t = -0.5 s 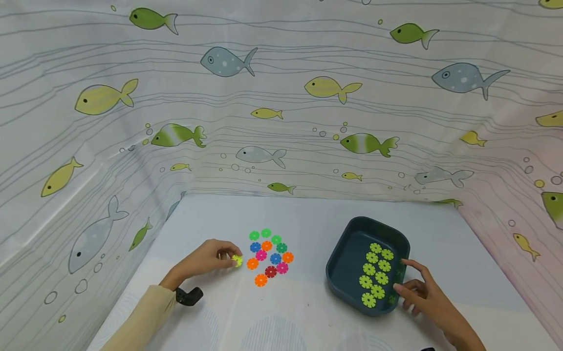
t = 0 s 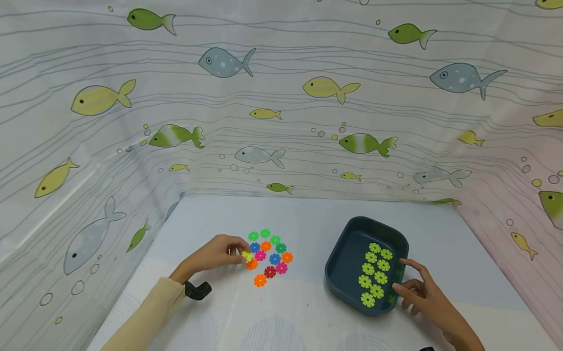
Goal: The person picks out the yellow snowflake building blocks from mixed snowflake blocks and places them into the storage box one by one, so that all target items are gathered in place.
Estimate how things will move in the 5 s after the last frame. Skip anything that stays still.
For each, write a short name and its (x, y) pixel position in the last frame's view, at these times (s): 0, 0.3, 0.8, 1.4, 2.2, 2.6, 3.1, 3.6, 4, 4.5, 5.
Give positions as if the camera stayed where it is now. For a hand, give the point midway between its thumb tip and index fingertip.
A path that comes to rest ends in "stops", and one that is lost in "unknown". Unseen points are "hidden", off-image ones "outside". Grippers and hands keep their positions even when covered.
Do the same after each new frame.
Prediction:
yellow snowflake block: (247, 256) (254, 254) (269, 251) (289, 251) (316, 257) (330, 257) (351, 264) (358, 276) (358, 283) stops
left hand: (242, 259) (249, 255) (264, 253) (285, 253) (312, 260) (327, 260) (347, 267) (356, 278) (358, 285) (355, 291) (352, 291)

